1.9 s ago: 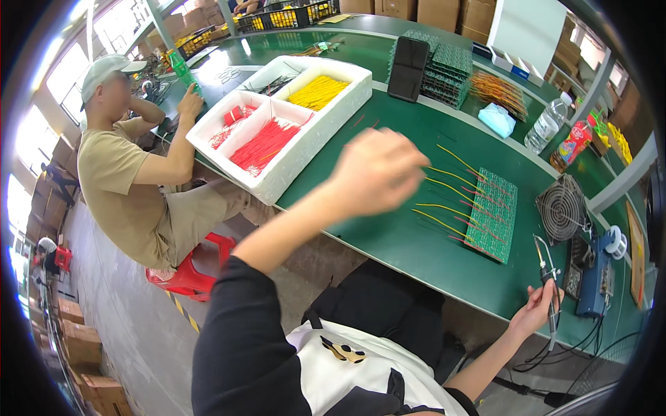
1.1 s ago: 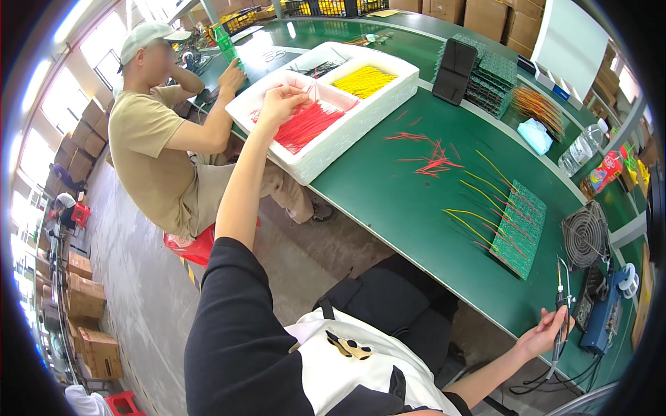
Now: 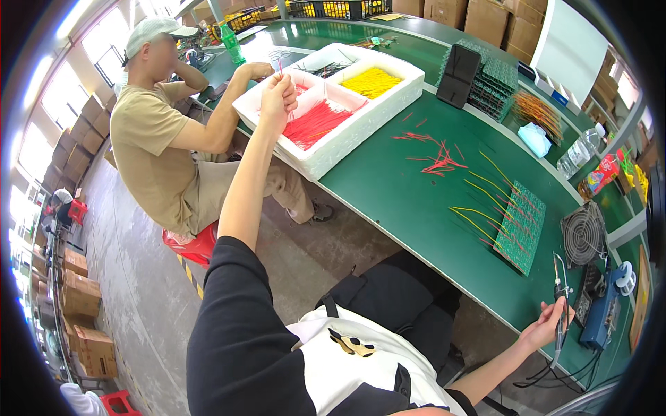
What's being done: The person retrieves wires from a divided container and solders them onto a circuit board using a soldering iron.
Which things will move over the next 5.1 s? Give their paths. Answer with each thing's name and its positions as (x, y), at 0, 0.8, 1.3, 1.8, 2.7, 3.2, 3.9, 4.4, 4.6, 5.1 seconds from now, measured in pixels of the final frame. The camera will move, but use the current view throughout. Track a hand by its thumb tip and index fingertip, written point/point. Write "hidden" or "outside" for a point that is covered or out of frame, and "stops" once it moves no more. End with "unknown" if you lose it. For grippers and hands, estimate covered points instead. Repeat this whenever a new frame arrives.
soldering iron: (561, 294) (559, 289) (558, 286) (558, 289) (558, 294) (558, 294) (564, 295) (570, 291) (574, 285) (575, 274)
bunch of red wires: (280, 71) (286, 85) (327, 97) (328, 91) (388, 96) (405, 116) (509, 118) (533, 190) (529, 176) (496, 158)
green circuit board with wires: (520, 227) (520, 227) (520, 227) (520, 227) (520, 227) (520, 227) (520, 227) (512, 246) stops
left hand: (287, 74)/(289, 78) (297, 98)/(297, 99) (333, 106)/(327, 101) (332, 96)/(326, 97) (396, 97)/(397, 105) (414, 126)/(414, 141) (498, 132)/(494, 140) (525, 191)/(515, 196) (521, 179)/(516, 181) (492, 172)/(490, 173)
right hand: (565, 298)/(558, 307) (564, 293)/(557, 302) (562, 292)/(557, 299) (562, 292)/(557, 301) (561, 293)/(559, 299) (559, 295)/(557, 301) (566, 295)/(561, 303) (571, 293)/(566, 301) (574, 285)/(572, 293) (574, 276)/(572, 283)

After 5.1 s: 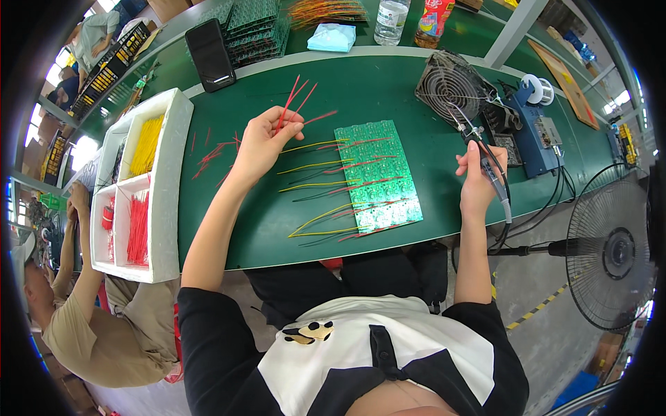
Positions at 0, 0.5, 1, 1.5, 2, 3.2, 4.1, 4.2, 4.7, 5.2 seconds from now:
soldering iron: (473, 139) (468, 142) (431, 135) (403, 150) (398, 151) (460, 142) (485, 156) (483, 157) (413, 162) (403, 170)
bunch of red wires: (292, 107) (289, 116) (322, 127) (317, 130) (320, 130) (320, 130) (294, 121) (315, 137) (321, 148) (319, 148)
left hand: (299, 125)/(299, 125) (300, 129)/(298, 130) (316, 143)/(315, 138) (312, 145)/(313, 139) (312, 144)/(313, 137) (313, 141)/(315, 136) (298, 138)/(298, 137) (311, 149)/(309, 147) (319, 159)/(315, 158) (315, 159)/(317, 158)
right hand: (473, 143)/(478, 149) (466, 146)/(474, 150) (433, 141)/(440, 143) (410, 152)/(420, 157) (403, 155)/(413, 158) (464, 149)/(469, 154) (484, 158)/(488, 166) (484, 159)/(487, 166) (423, 166)/(431, 171) (412, 173)/(421, 177)

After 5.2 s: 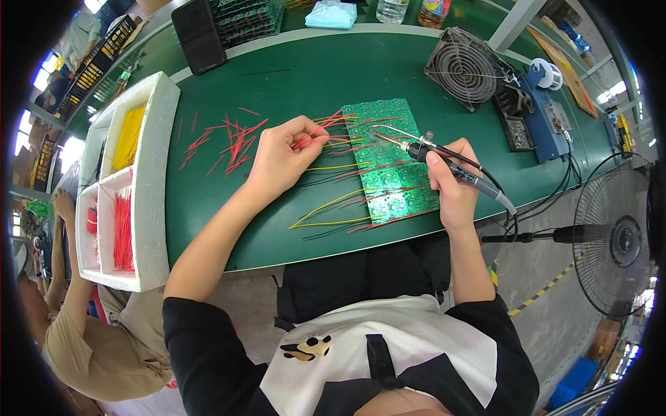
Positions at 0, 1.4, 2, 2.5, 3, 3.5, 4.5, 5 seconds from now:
soldering iron: (420, 152) hidden (420, 157) (418, 156) (418, 155) (484, 148) (491, 155) (448, 169)
bunch of red wires: (323, 129) (322, 128) (321, 127) (323, 130) (320, 132) (322, 126) (330, 138) (327, 155)
left hand: (318, 141)/(320, 140) (319, 141)/(321, 139) (318, 141)/(319, 139) (318, 144)/(319, 142) (320, 142)/(319, 141) (321, 140)/(320, 138) (327, 147)/(321, 146) (324, 162)/(322, 161)

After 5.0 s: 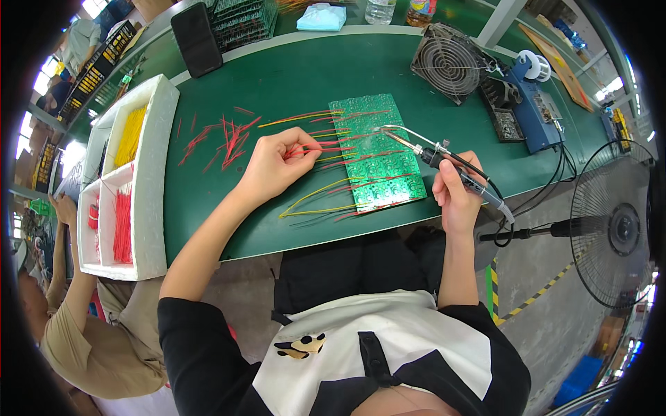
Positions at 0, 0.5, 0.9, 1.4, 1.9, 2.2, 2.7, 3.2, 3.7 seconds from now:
soldering iron: (433, 158) (422, 164) (425, 168) (415, 169) (412, 170) (428, 162) (454, 155) (476, 150) (475, 144)
bunch of red wires: (316, 149) (317, 146) (316, 146) (319, 147) (319, 147) (319, 146) (318, 138) (382, 236) (375, 194)
green circuit board with wires: (377, 152) (377, 152) (377, 152) (377, 152) (377, 152) (377, 152) (377, 152) (374, 151) (378, 126)
left hand: (314, 155)/(312, 155) (315, 155)/(313, 156) (316, 155)/(314, 156) (316, 156)/(315, 156) (316, 156)/(315, 156) (316, 155)/(314, 155) (316, 150)/(315, 152) (346, 222)/(366, 214) (345, 191)/(365, 181)
right hand: (444, 162)/(449, 163) (435, 167)/(441, 172) (439, 168)/(444, 175) (428, 168)/(435, 173) (424, 170)/(432, 174) (444, 164)/(447, 169) unknown

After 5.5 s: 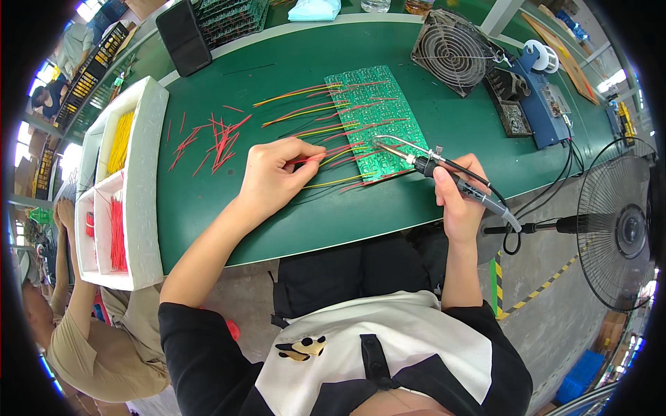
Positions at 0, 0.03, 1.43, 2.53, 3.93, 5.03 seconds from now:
soldering iron: (427, 166) (426, 165) (489, 147) (460, 175) (467, 179) (469, 160)
bunch of red wires: (324, 155) (324, 154) (322, 131) (343, 173) (345, 171) (350, 172)
left hand: (314, 158)/(320, 152) (314, 157)/(320, 151) (304, 143)/(312, 136) (328, 177)/(325, 173) (332, 175)/(331, 171) (338, 172)/(339, 167)
right hand: (437, 170)/(446, 172) (437, 169)/(445, 172) (495, 152)/(496, 158) (471, 183)/(476, 184) (481, 183)/(484, 184) (484, 160)/(485, 169)

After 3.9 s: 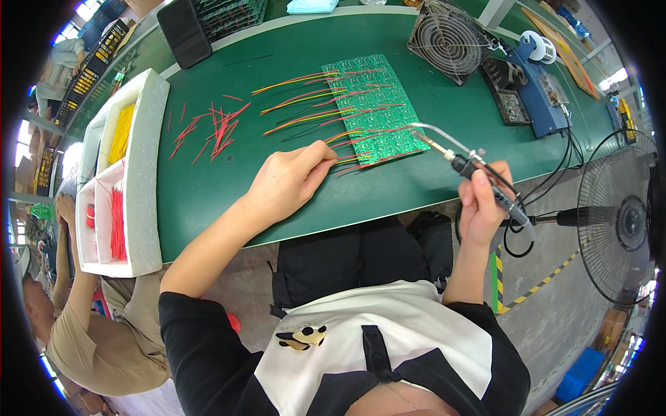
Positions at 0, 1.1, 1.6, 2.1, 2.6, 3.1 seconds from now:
soldering iron: (464, 166) (466, 148) (461, 154) (439, 170) (436, 171) (432, 173)
right hand: (479, 170)/(481, 172) (481, 148)/(483, 157) (477, 155)/(480, 162) (454, 171)/(460, 177) (451, 171)/(459, 178) (447, 173)/(454, 178)

